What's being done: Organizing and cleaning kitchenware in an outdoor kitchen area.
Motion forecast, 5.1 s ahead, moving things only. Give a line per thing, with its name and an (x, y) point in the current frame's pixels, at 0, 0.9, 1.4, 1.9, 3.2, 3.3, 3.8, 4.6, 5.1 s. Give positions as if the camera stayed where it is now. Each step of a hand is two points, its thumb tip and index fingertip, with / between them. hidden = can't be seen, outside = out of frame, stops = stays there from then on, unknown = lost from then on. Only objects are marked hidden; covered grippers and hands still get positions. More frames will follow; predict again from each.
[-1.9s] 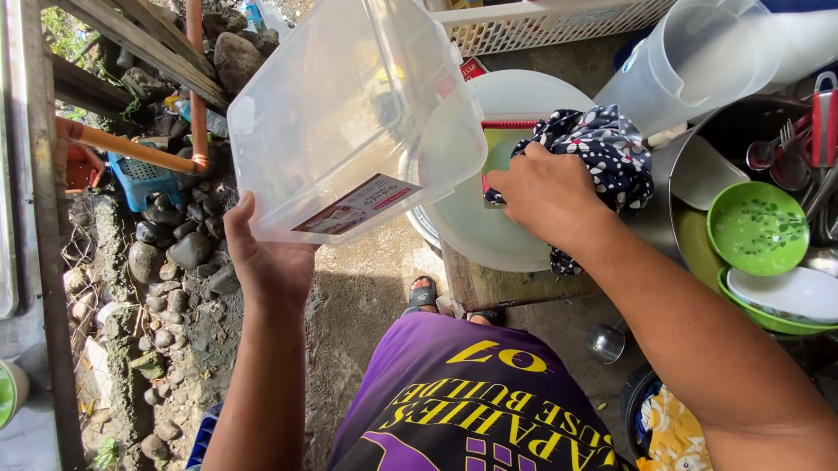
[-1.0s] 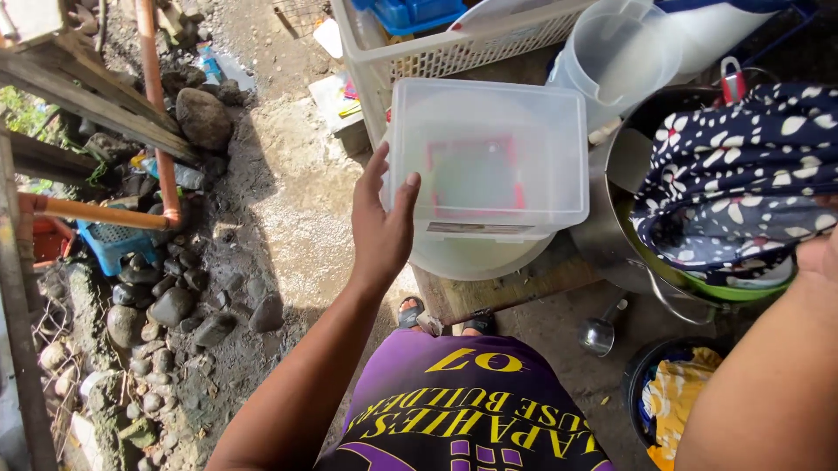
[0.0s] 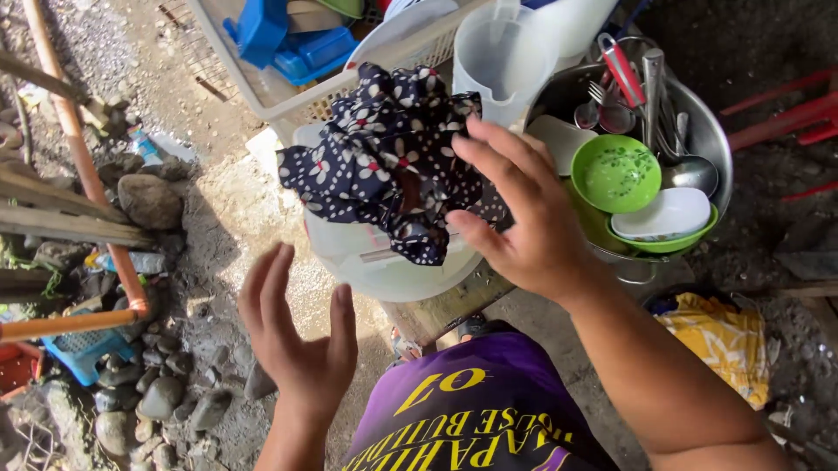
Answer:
bunch of red-handled and steel serving utensils: (644, 94) (647, 73) (660, 80) (747, 43) outside outside (449, 68) (441, 79) (441, 79)
bunch of metal forks and spoons: (600, 107) (593, 82) (597, 133) (626, 88) (389, 108) (382, 104) (371, 76) (438, 92) (438, 92)
large metal spoon: hidden hidden hidden hidden hidden hidden hidden (595, 123) (567, 122)
small patterned green bowl: (615, 173) (615, 173) (615, 173) (615, 173) (615, 173) (615, 173) (615, 173) (615, 173) (579, 194)
left hand: (345, 284)/(285, 247) (642, 92)/(591, 67) (627, 140)/(614, 120) (669, 111)/(656, 100) (402, 67)/(422, 66) (400, 62)/(422, 62) (397, 31)/(417, 44) (584, 149)/(564, 102) (557, 177)/(553, 148)
right hand: (450, 218)/(461, 149) (635, 136)/(680, 114) (653, 137)/(659, 115) (700, 86)/(712, 57) (464, 6)/outside (468, 10)/outside (470, 43)/(473, 36) (631, 125)/(614, 115) (576, 124)/(557, 116)

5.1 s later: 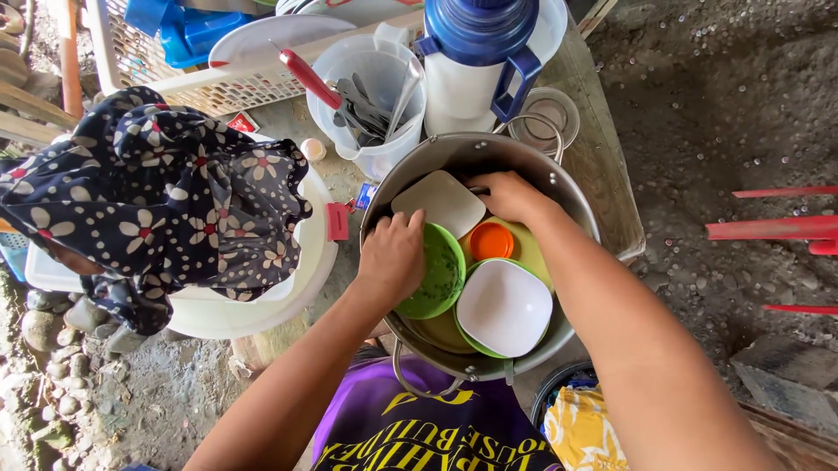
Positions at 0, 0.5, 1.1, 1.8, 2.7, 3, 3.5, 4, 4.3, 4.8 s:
large metal spoon: (482, 191) (523, 179) (335, 68) (335, 124) stops
small patterned green bowl: (426, 271) (414, 276) (368, 286) (365, 272) (279, 136) outside outside outside stops
white square bowl nested in a green bowl: (504, 307) (504, 307) (504, 307) (474, 303) (330, 174) outside outside outside stops
small white rectangular dish: (440, 203) (440, 203) (440, 203) (440, 203) (440, 203) (440, 203) (440, 203) (397, 205) (415, 198) (246, 112)
left hand: (410, 247)/(417, 218) (414, 235)/(415, 186) (262, 124)/(249, 92) (360, 252)/(360, 205) (279, 195)/(268, 144) outside outside (186, 82)/(191, 28) (252, 276)/(259, 203) (159, 129)/(164, 94)
right hand: (476, 197)/(466, 183) (522, 178)/(521, 183) (334, 67)/(317, 49) (463, 283)/(468, 249) (359, 155)/(373, 111) (307, 122)/(311, 83) (384, 181)/(389, 170) (390, 210)/(423, 173) (422, 196)/(440, 185) (324, 202)/(331, 123)

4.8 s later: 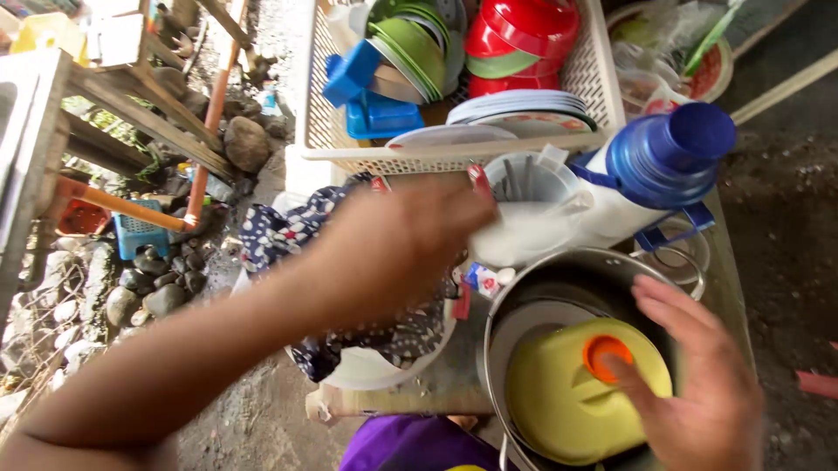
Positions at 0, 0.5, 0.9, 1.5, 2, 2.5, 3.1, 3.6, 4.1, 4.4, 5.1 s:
small white rectangular dish: (526, 233) (383, 113) (366, 122) (366, 122) (366, 122) (366, 122) (366, 122) (366, 122) (366, 122) hidden hidden
small orange cup: (608, 358) (586, 362) (590, 368) (626, 429) outside outside outside outside hidden hidden hidden
yellow oval lid: (587, 390) (587, 390) (553, 419) (609, 444) (803, 433) (810, 469) outside (639, 438) (515, 378) (514, 376) (521, 369)
stack of white plates: (543, 343) (543, 343) (543, 343) (543, 343) (535, 392) (533, 370) (625, 376) (629, 367) outside (510, 46) (514, 86)
left hand: (461, 238)/(482, 214) (371, 149)/(376, 112) (419, 232)/(433, 163) (580, 423)/(605, 370) (538, 368)/(531, 327) (539, 338)/(539, 301) (564, 390)/(606, 358) (565, 351)/(587, 301) outside (478, 24)/outside (520, 109)/(522, 64)
right hand: (602, 351)/(654, 291) (580, 365)/(609, 337) (582, 373)/(613, 362) (652, 452)/(671, 400) outside outside outside outside (559, 407)/(599, 386) (555, 409)/(593, 387) (576, 388)/(609, 369)

